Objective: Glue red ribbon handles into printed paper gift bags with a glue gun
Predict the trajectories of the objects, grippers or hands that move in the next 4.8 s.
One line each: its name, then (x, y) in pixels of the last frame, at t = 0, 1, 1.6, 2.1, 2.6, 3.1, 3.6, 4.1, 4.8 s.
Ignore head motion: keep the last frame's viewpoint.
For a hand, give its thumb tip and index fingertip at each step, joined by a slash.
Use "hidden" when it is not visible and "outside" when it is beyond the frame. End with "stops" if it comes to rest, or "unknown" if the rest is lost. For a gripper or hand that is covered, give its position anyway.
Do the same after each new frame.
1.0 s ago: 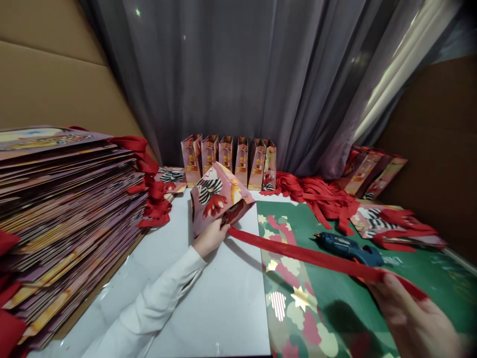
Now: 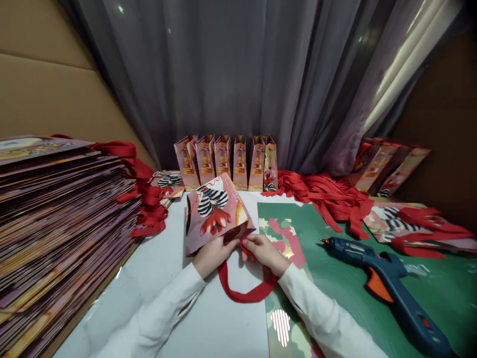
red ribbon handle: (247, 297) (247, 297) (247, 298) (247, 299) (247, 298) (247, 302) (245, 314) stops
left hand: (236, 239)/(233, 234) (235, 237)/(230, 230) (235, 237)/(229, 232) (235, 238)/(228, 231) (235, 237)/(231, 235) (235, 238)/(232, 236) (234, 238)/(229, 242) (234, 238)/(229, 245) (234, 239)/(228, 247)
right hand: (238, 240)/(243, 253) (239, 238)/(241, 250) (238, 239)/(242, 248) (239, 241)/(241, 247) (239, 240)/(245, 249) (240, 241)/(244, 254) (241, 238)/(243, 242) (240, 240)/(242, 239) (239, 239)/(239, 238)

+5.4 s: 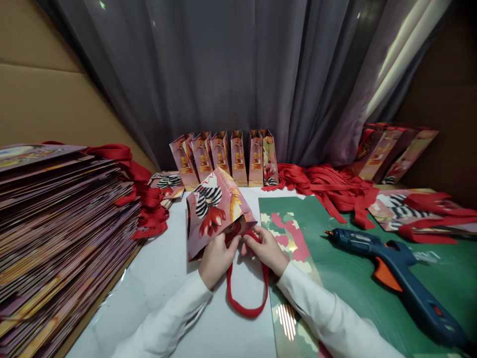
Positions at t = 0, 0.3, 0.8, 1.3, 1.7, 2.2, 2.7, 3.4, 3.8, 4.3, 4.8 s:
pink printed paper gift bag: (218, 210) (218, 210) (226, 214) (240, 209) (243, 209) (239, 215) (244, 208) stops
red ribbon handle: (250, 313) (250, 314) (249, 317) (251, 308) (260, 307) (265, 318) (267, 311) (265, 309) (286, 280) (283, 310) (283, 310)
left hand: (237, 236)/(231, 247) (237, 236)/(232, 244) (244, 244)/(246, 235) (226, 244)/(229, 237) (232, 259)/(248, 249) (232, 276)/(254, 261) (234, 271)/(253, 260) (236, 268)/(254, 257) (232, 266)/(253, 256) (230, 270)/(254, 256) (229, 270)/(253, 258)
right hand: (241, 235)/(244, 238) (241, 236)/(242, 234) (255, 231)/(261, 207) (271, 229)/(261, 215) (275, 228)/(266, 214) (273, 225)/(264, 215) (285, 246)/(282, 243) (267, 278)/(256, 257) (249, 310)/(241, 282) (325, 270)/(327, 254) (391, 279)/(398, 277)

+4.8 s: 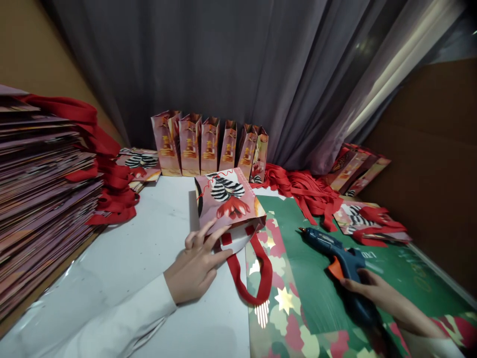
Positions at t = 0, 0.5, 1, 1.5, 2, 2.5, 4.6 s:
blue glue gun with orange trigger: (345, 258) (350, 252) (268, 236) (262, 236) (270, 236) (274, 234) (308, 243)
left hand: (208, 264)/(235, 253) (208, 266)/(234, 254) (205, 268)/(233, 255) (204, 271)/(233, 254) (202, 272)/(234, 254) (206, 277)/(234, 256) (208, 278)/(231, 261)
right hand: (346, 273)/(349, 272) (331, 285)/(317, 274) (272, 258)/(267, 252) (268, 254)/(262, 251) (277, 254)/(269, 246) (284, 252)/(278, 248) (307, 268)/(299, 248)

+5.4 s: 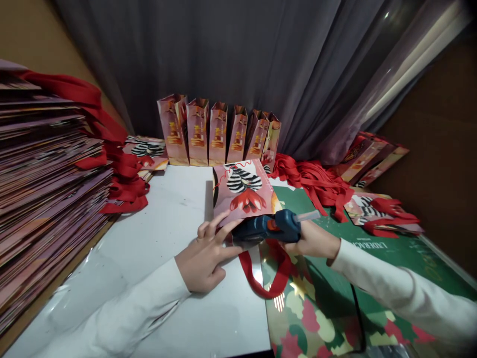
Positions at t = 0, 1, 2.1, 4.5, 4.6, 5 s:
blue glue gun with orange trigger: (277, 227) (299, 225) hidden (312, 262) (305, 276) (352, 247)
left hand: (215, 268)/(246, 252) (225, 266)/(243, 253) (234, 268)/(256, 245) (233, 266)/(252, 251) (241, 258)/(247, 253) (239, 252)/(245, 250)
right hand: (286, 247)/(282, 239) (305, 240)/(306, 237) unknown

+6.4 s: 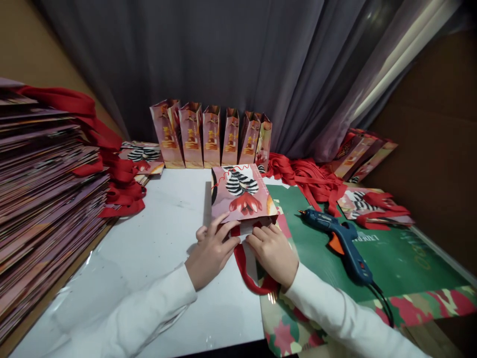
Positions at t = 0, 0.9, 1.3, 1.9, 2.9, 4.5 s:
left hand: (234, 242)/(240, 243) (235, 240)/(239, 243) (228, 234)/(236, 233) (232, 233)/(236, 233) (229, 229)/(233, 222) (232, 230)/(237, 221)
right hand: (249, 239)/(252, 246) (310, 227)/(309, 229) (274, 236)/(268, 234) (267, 239)/(261, 236) (255, 229)/(246, 221) unknown

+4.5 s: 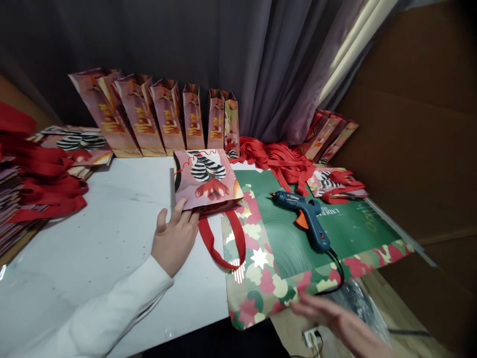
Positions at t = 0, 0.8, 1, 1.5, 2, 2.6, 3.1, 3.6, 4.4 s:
pink printed paper gift bag: (208, 181) (208, 181) (207, 181) (210, 180) (207, 180) (203, 175) stops
red ribbon handle: (234, 266) (234, 266) (234, 266) (234, 266) (234, 266) (230, 264) (220, 258) (213, 254) (211, 250)
left hand: (196, 220)/(203, 210) (209, 217)/(216, 209) (208, 217)/(215, 207) (197, 217)/(205, 206) (196, 221)/(199, 213) (196, 210)/(204, 203) (179, 203)/(193, 200) (169, 204)/(183, 202) (186, 203)/(192, 200)

